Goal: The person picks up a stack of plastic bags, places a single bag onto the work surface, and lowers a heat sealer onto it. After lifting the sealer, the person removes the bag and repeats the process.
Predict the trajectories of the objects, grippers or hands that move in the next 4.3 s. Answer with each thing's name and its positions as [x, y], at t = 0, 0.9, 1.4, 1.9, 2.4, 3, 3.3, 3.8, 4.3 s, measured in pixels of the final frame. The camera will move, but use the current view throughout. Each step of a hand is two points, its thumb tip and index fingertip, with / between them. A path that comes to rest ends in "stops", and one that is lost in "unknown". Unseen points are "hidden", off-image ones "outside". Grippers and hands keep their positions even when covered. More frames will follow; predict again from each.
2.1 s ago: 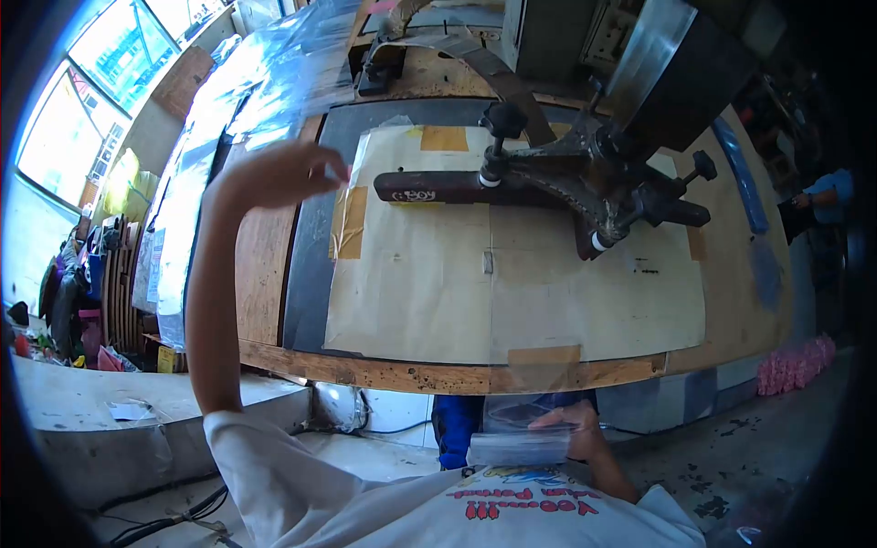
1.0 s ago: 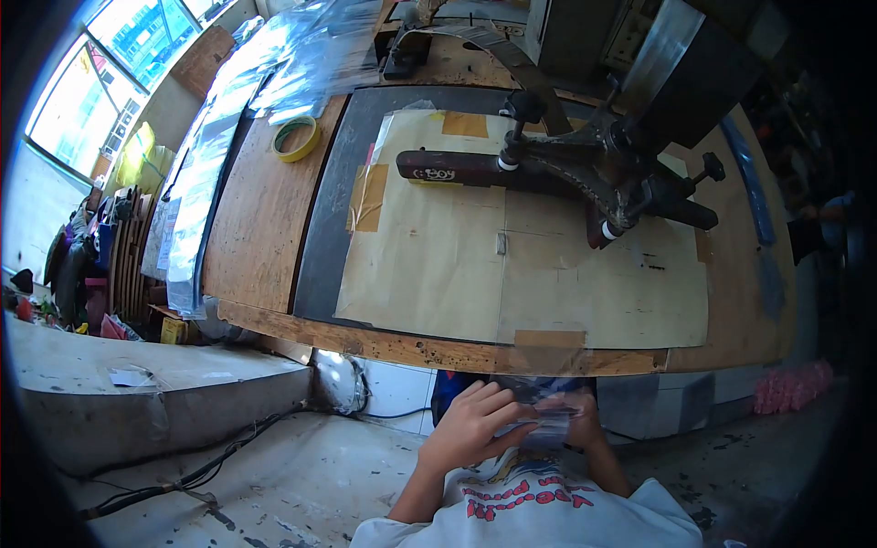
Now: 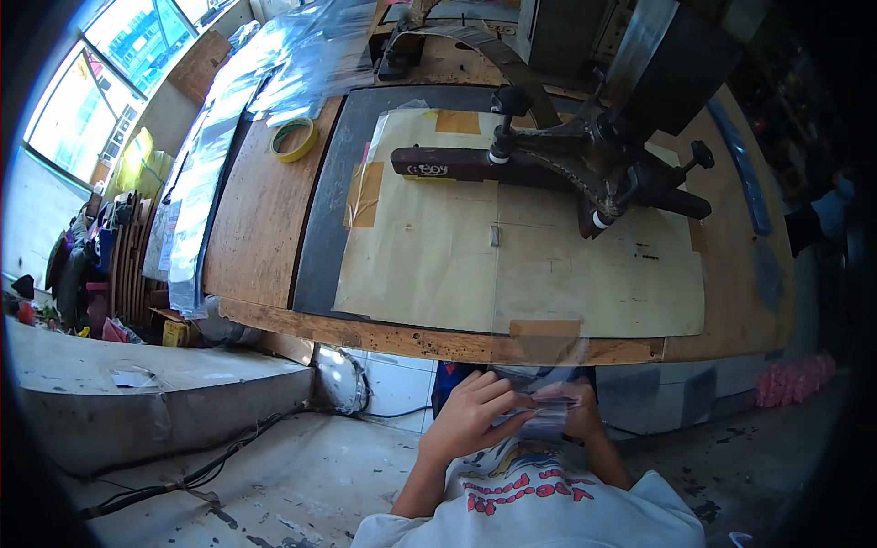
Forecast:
stack of clear plastic bags: [534, 400] [534, 406] [543, 409] [581, 442] [547, 453] [593, 437] [620, 417] [659, 496] [587, 391]
left hand: [529, 415]/[527, 405] [501, 410]/[495, 405] [488, 373]/[495, 338] [559, 329]/[549, 262] [536, 410]/[481, 330] [533, 467]/[489, 447] [548, 441]/[541, 431] [558, 495]/[554, 494] [475, 456]/[465, 455]
right hand: [532, 418]/[532, 397] [537, 421]/[532, 400] [559, 426]/[552, 405] [591, 499]/[565, 502] [577, 476]/[562, 476] [641, 462]/[665, 443] [675, 460]/[677, 450] [740, 506]/[740, 517] [664, 397]/[683, 372]

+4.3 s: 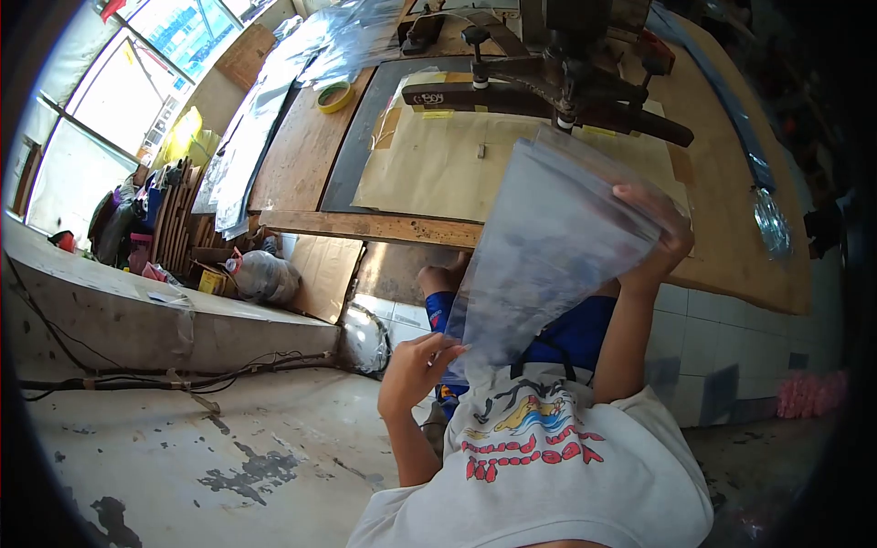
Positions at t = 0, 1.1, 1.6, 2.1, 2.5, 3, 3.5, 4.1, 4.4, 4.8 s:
stack of clear plastic bags: [548, 247] [520, 327] [519, 322] [526, 278] [534, 253] [528, 246] [515, 252] [513, 264] [516, 255] [523, 259]
left hand: [459, 346]/[451, 347] [545, 265]/[530, 214] [556, 247]/[535, 186] [551, 163]/[524, 121] [551, 165]/[522, 123] [536, 187]/[506, 129] [526, 175]/[500, 121] [530, 180]/[509, 130] [532, 169]/[508, 122] [525, 166]/[500, 124]
right hand: [603, 214]/[617, 190] [537, 423]/[518, 417] [529, 411]/[510, 399] [568, 307]/[536, 307] [555, 293]/[547, 282] [577, 248]/[536, 265] [567, 250]/[534, 276] [573, 286]/[532, 314] [534, 270]/[529, 277] [570, 267]/[547, 283]

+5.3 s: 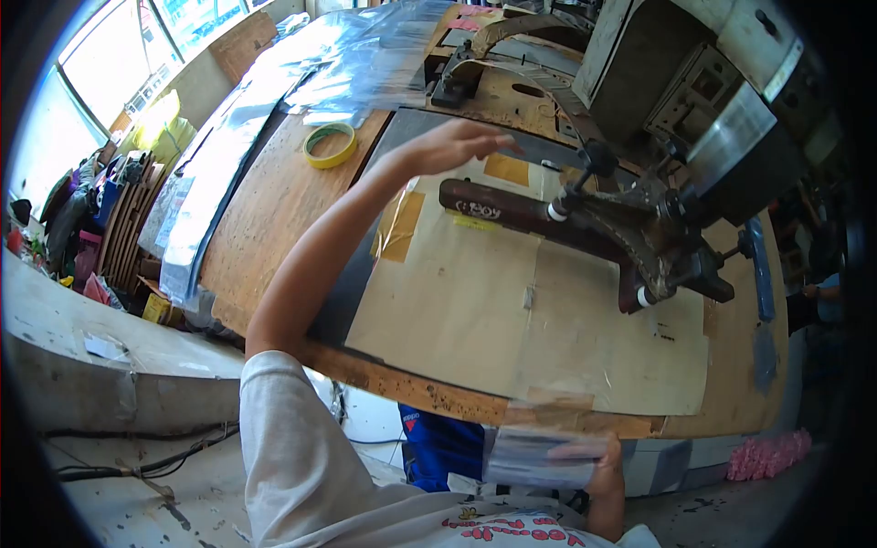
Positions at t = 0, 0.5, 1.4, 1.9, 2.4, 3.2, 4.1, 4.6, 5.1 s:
left hand: [509, 143]/[516, 150] [529, 202]/[544, 187] [533, 199]/[544, 185] [531, 195]/[545, 188] [532, 200]/[539, 184] [521, 193]/[529, 176] [535, 199]/[539, 185] stops
right hand: [593, 438]/[558, 457] [585, 452]/[564, 436] [582, 462]/[564, 449] [577, 468]/[561, 457] [566, 478]/[551, 468] [567, 480]/[552, 472] [562, 474]/[555, 463] stops

